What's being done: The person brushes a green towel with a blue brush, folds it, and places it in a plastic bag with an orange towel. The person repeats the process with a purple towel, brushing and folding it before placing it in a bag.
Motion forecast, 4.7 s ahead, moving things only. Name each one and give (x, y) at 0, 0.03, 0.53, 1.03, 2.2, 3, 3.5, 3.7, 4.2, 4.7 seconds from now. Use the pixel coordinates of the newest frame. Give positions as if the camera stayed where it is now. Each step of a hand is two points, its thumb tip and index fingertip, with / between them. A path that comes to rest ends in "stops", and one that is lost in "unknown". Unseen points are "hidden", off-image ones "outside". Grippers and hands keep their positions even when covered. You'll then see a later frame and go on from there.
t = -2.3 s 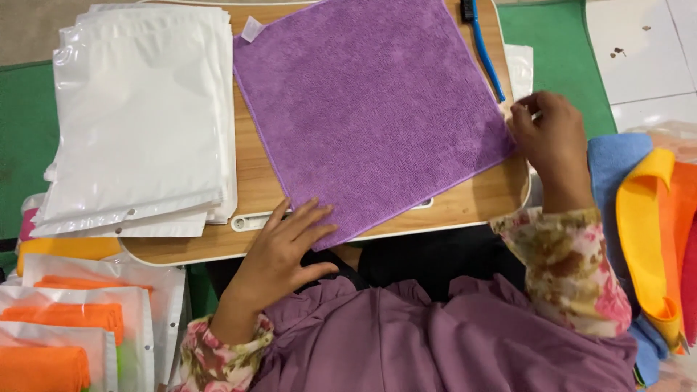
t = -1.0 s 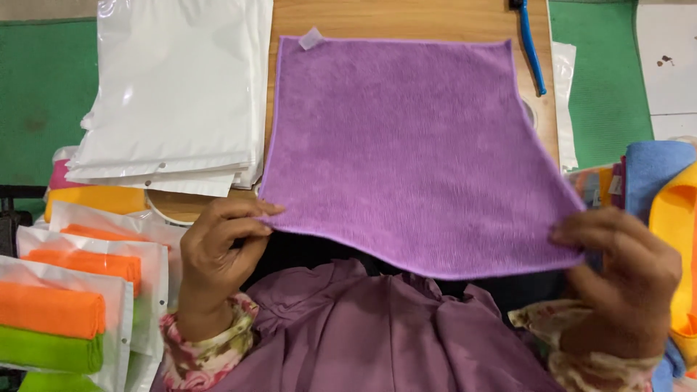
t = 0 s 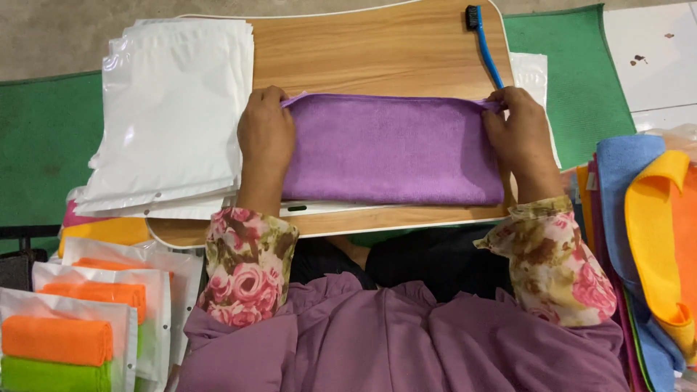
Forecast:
purple towel: (392, 150) (393, 149) (388, 150) (387, 148) (346, 81) (373, 124) (365, 125) stops
blue brush: (485, 51) (485, 51) (485, 51) (485, 51) (485, 51) (493, 35) (366, 98) (431, 45) (384, 110) (373, 144)
left hand: (279, 108)/(280, 101) (280, 108)/(281, 101) (284, 109)/(286, 99) (276, 105)/(282, 93) (301, 218)/(309, 210) (349, 174)/(326, 136) (348, 174)/(313, 135) (348, 174)/(313, 134) (349, 176)/(312, 132) (357, 187)/(314, 131)
right hand: (490, 110)/(490, 100) (488, 111)/(490, 101) (477, 110)/(479, 102) (516, 134)/(518, 121) unknown

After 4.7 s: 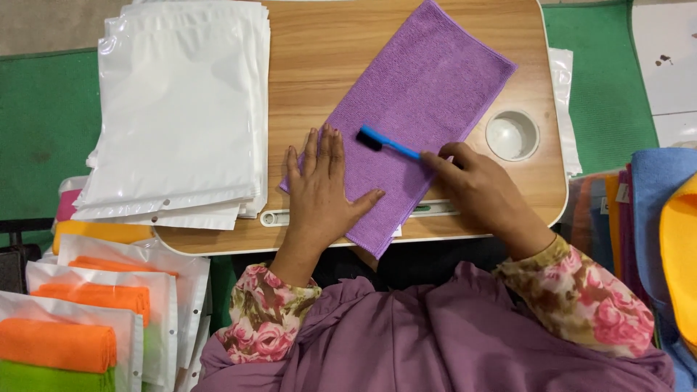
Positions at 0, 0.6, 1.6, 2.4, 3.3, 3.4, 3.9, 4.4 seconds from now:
purple towel: (399, 125) (402, 126) (406, 126) (406, 127) (429, 156) (434, 155) (438, 128) (439, 123)
blue brush: (401, 149) (417, 159) (432, 170) (531, 81) stops
left hand: (383, 195)/(338, 134) (383, 193)/(339, 131) (386, 196)/(344, 134) (379, 182)/(346, 133) (375, 211)/(382, 189) (359, 190)/(379, 178) (375, 161)/(387, 129) (379, 147)/(389, 109)
right hand: (446, 172)/(426, 151) (467, 182)/(447, 160) (478, 201)/(461, 178) (486, 153)/(501, 104) (434, 275)/(405, 262) (459, 246)/(430, 236) (480, 155)/(484, 124) (475, 152)/(485, 130)

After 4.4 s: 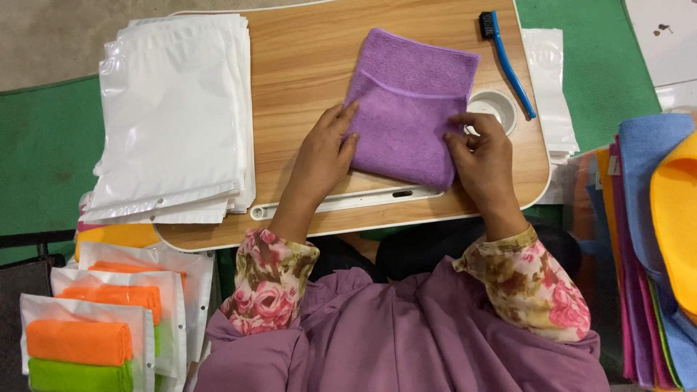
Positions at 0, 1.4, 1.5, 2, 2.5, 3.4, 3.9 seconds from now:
purple towel: (409, 110) (406, 107) (405, 109) (408, 115) (402, 112) (398, 142) (401, 142)
left hand: (354, 138)/(359, 101) (412, 158)/(397, 116) (411, 159)/(396, 117) (410, 157)/(395, 114) (392, 137)/(377, 107) (350, 133)/(354, 113) (347, 132)/(343, 98)
right hand: (449, 135)/(457, 113) (410, 158)/(405, 122) (416, 146)/(409, 119) (422, 75)/(417, 45) (426, 80)/(417, 48) (428, 146)/(425, 141) (446, 143)/(449, 93)

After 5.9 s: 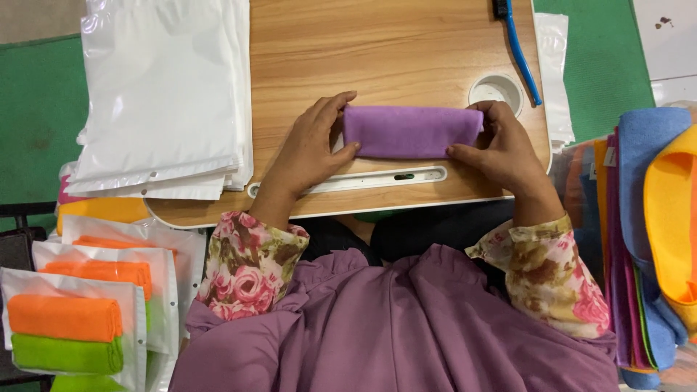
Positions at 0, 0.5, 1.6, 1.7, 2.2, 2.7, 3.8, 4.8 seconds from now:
purple towel: (412, 131) (450, 98) (483, 2) (482, 0) (484, 2) (499, 6) (496, 23) (496, 23)
yellow towel: (669, 223) (669, 223) (669, 223) (669, 223) (669, 223) (669, 223) (676, 226) outside
left hand: (356, 149)/(356, 93) (398, 158)/(396, 107) (489, 64)/(478, 11) (491, 63)/(484, 10) (502, 77)/(511, 16) (523, 89)/(537, 45) (663, 184)/(661, 162) outside
right hand: (450, 153)/(470, 111) (498, 76)/(535, 49) (511, 8)/outside (507, 10)/outside (517, 2)/outside (593, 158)/(598, 145) (696, 303)/(686, 290) unknown

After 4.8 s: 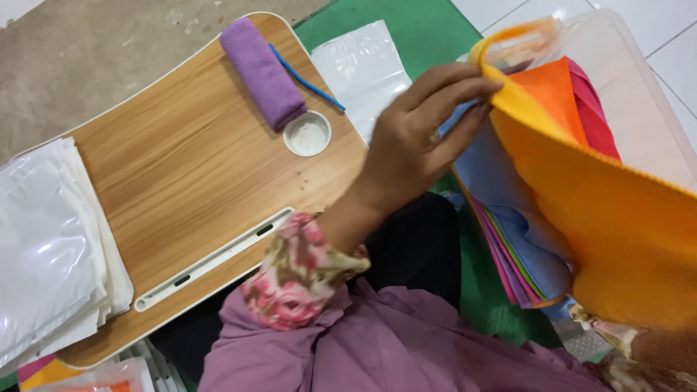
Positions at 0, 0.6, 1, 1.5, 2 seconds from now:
blue brush: (300, 79) (300, 79) (300, 79) (300, 79) (327, 84)
yellow towel: (610, 212) (192, 260) outside (175, 176) (157, 197)
left hand: (483, 107)/(490, 85) outside outside (211, 264)/(202, 261) (204, 280)/(193, 271)

